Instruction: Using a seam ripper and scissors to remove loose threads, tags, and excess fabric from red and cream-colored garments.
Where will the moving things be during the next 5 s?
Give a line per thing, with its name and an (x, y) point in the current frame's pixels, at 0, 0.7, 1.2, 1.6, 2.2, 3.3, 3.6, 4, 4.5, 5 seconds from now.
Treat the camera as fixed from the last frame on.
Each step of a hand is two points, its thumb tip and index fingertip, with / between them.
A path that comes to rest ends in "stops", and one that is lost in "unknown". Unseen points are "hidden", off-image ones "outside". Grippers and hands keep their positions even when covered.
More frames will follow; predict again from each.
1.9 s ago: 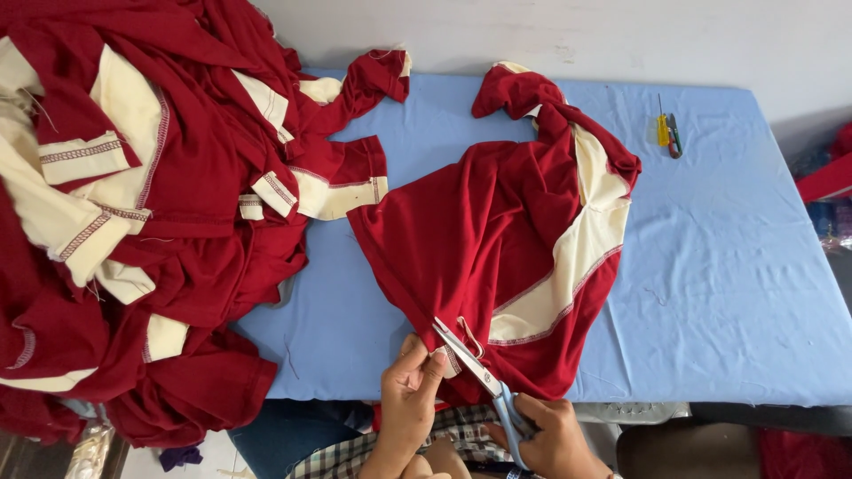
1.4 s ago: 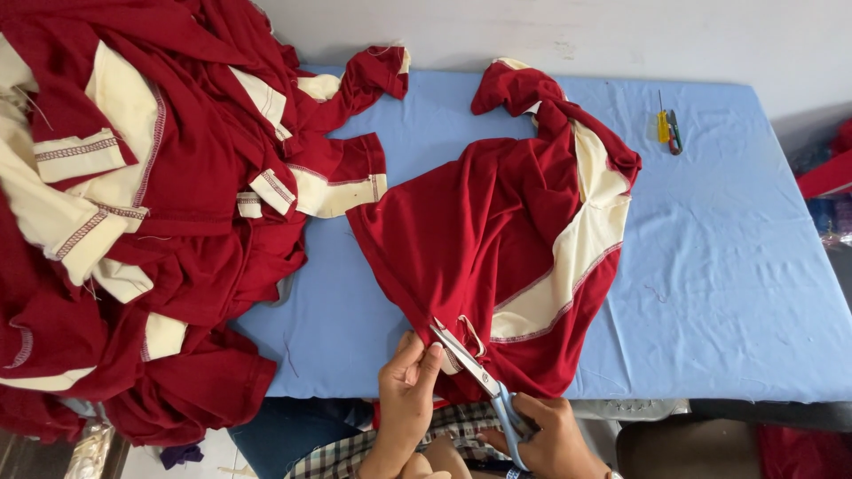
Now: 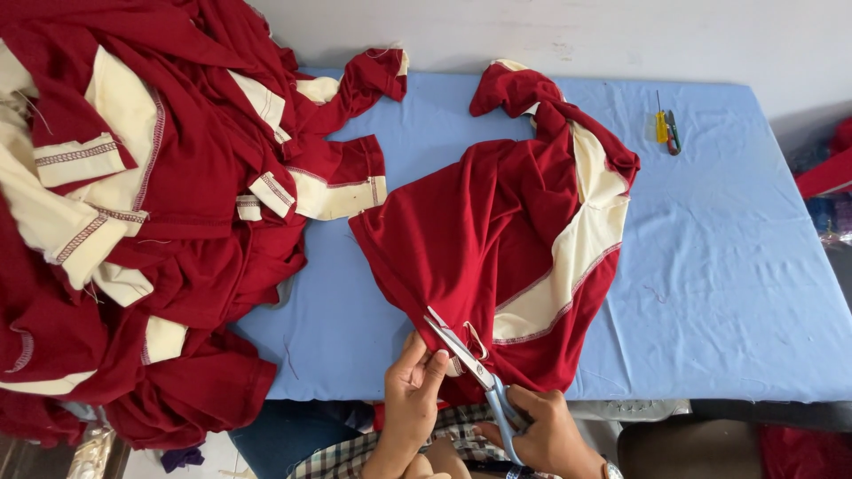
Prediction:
blue-handled scissors: (489, 382) (486, 382) (488, 379) (514, 370) (578, 372) (651, 387) (674, 392) outside (557, 405) (557, 400)
red and cream long-sleeved shirt: (506, 245) (506, 245) (507, 244) (505, 245) (508, 262) (537, 271) (575, 283) (617, 290) (520, 263) (502, 264)
left hand: (445, 351)/(453, 338) (435, 344)/(447, 331) (437, 346)/(448, 331) (432, 342)/(437, 313) (450, 371)/(457, 356) (478, 345)/(486, 359) (592, 440)/(593, 422) (512, 299)/(502, 301) (399, 220)/(387, 228) (343, 193)/(323, 175)
right hand: (476, 430)/(515, 422) (472, 435)/(511, 425) (479, 420)/(512, 419) (479, 414)/(499, 390) (546, 422)/(564, 410) unknown

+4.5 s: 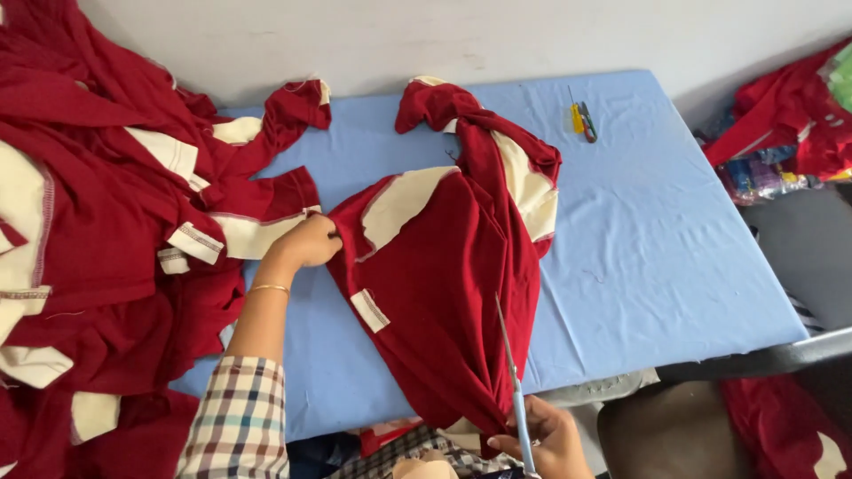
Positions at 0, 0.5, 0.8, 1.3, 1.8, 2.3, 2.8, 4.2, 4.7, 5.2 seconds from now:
blue-handled scissors: (516, 389) (514, 384) (513, 382) (526, 386) (534, 395) (517, 385) (495, 348) (453, 380) stops
red and cream long-sleeved shirt: (459, 259) (445, 264) (444, 264) (441, 264) (441, 263) (443, 259) stops
left hand: (337, 238)/(326, 247) (273, 221)/(253, 206) (381, 330)/(369, 352) (380, 342)/(372, 377) (376, 335)/(378, 319) (375, 319)/(379, 308) (348, 260)/(352, 251) (377, 339)/(391, 328) (382, 339)/(389, 324) (388, 339)/(393, 327)
right hand: (491, 440)/(517, 427) (489, 441)/(511, 429) (489, 436)/(504, 428) (500, 443)/(516, 436) (501, 453)/(522, 446) (485, 446)/(503, 436) (460, 408)/(480, 402) (448, 437)/(486, 420) (449, 439)/(487, 425) (455, 427)/(479, 424)

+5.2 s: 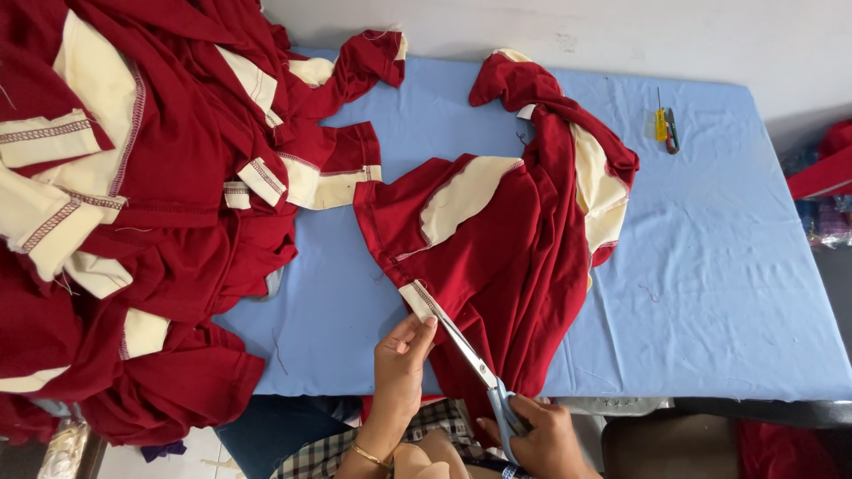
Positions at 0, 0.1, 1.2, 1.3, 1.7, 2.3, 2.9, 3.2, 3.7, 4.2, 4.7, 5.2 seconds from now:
left hand: (433, 321)/(438, 308) (433, 321)/(439, 319) (435, 334)/(433, 306) (437, 334)/(435, 306) (434, 333)/(432, 307) (436, 334)/(442, 311) (429, 328)/(444, 323) (436, 336)/(440, 309) (436, 336)/(446, 316) (422, 327)/(429, 345) (429, 334)/(440, 335) (428, 333)/(441, 320)
right hand: (481, 423)/(507, 425) (482, 423)/(509, 427) (475, 433)/(510, 425) (475, 431)/(512, 424) (483, 419)/(515, 425) (467, 431)/(514, 428) (473, 425)/(506, 428) (462, 432)/(513, 429) (463, 427)/(509, 426) (465, 430)/(508, 429) (463, 429)/(509, 425) (474, 418)/(508, 426)

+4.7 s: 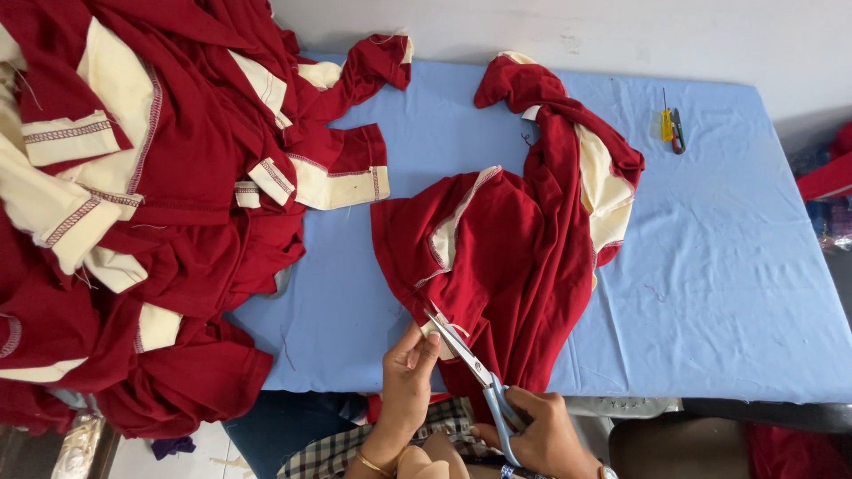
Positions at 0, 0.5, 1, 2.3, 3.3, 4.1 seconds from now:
blue-handled scissors: (486, 378) (489, 379) (486, 375) (484, 370) (488, 370) (495, 402)
left hand: (438, 334)/(449, 334) (437, 333)/(450, 320) (440, 335)/(442, 304) (436, 334)/(448, 325) (437, 337)/(445, 337) (422, 331)/(419, 313)
right hand: (472, 429)/(518, 426) (482, 418)/(517, 426) (469, 426)/(516, 421) (467, 417)/(515, 415) (477, 412)/(522, 415) (518, 459)/(521, 462)

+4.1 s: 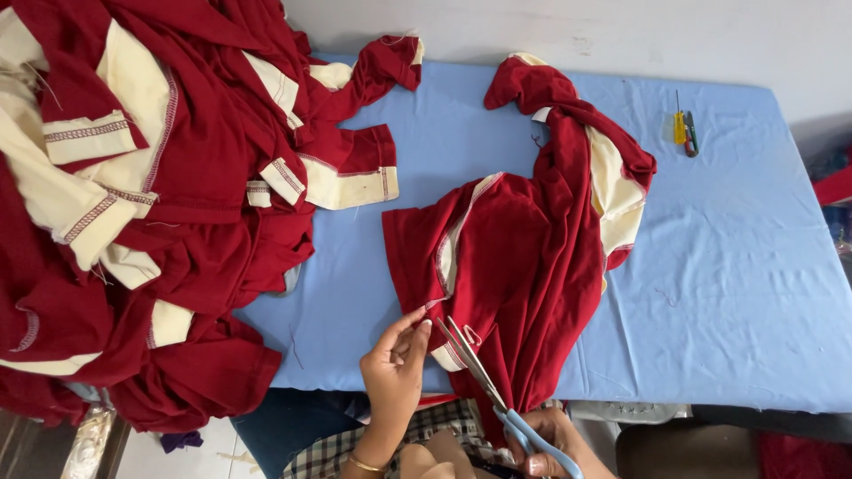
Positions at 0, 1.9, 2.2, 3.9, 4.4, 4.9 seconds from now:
blue-handled scissors: (501, 403) (653, 418) (763, 398) (737, 328) (727, 327) (609, 261)
red and cream long-sleeved shirt: (522, 253) (525, 248) (525, 248) (492, 274) (435, 233) (459, 238)
right hand: (523, 461)/(526, 464) (661, 474)/(666, 467) outside/(721, 457) (682, 360)/(673, 366) (671, 329)/(672, 344) (604, 302)/(621, 309)

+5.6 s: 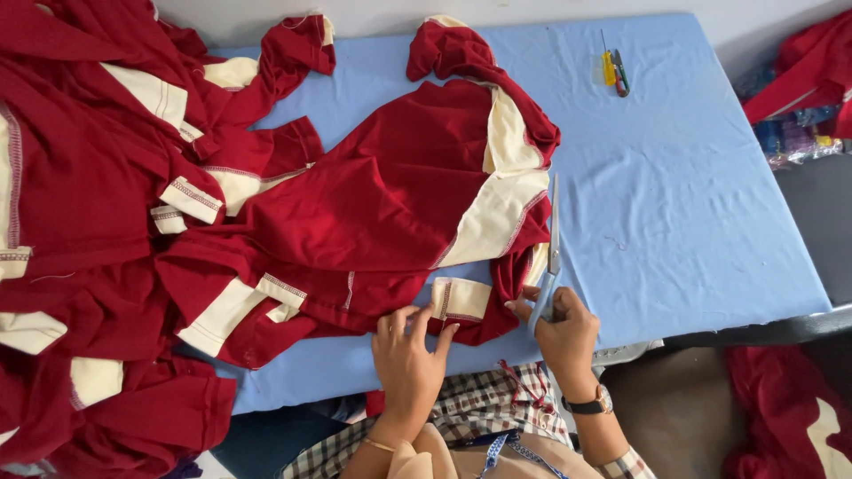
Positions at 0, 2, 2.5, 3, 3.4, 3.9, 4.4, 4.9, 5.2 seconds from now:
blue-handled scissors: (552, 263) (545, 281) (420, 286) (515, 288) (562, 294) (471, 274) (470, 213) (454, 286) (394, 376)
red and cream long-sleeved shirt: (393, 213) (397, 211) (397, 211) (397, 211) (391, 206) (381, 215) (378, 216) (379, 225) (379, 225)
left hand: (452, 325)/(433, 311) outside/(622, 438) unknown
right hand: (514, 304)/(547, 322) (497, 323)/(517, 317) (414, 319)/(446, 321) (497, 345)/(511, 336) (531, 334)/(548, 330) (457, 306)/(472, 307) (445, 257)/(459, 256) (426, 341)/(440, 332) (397, 426)/(416, 421)

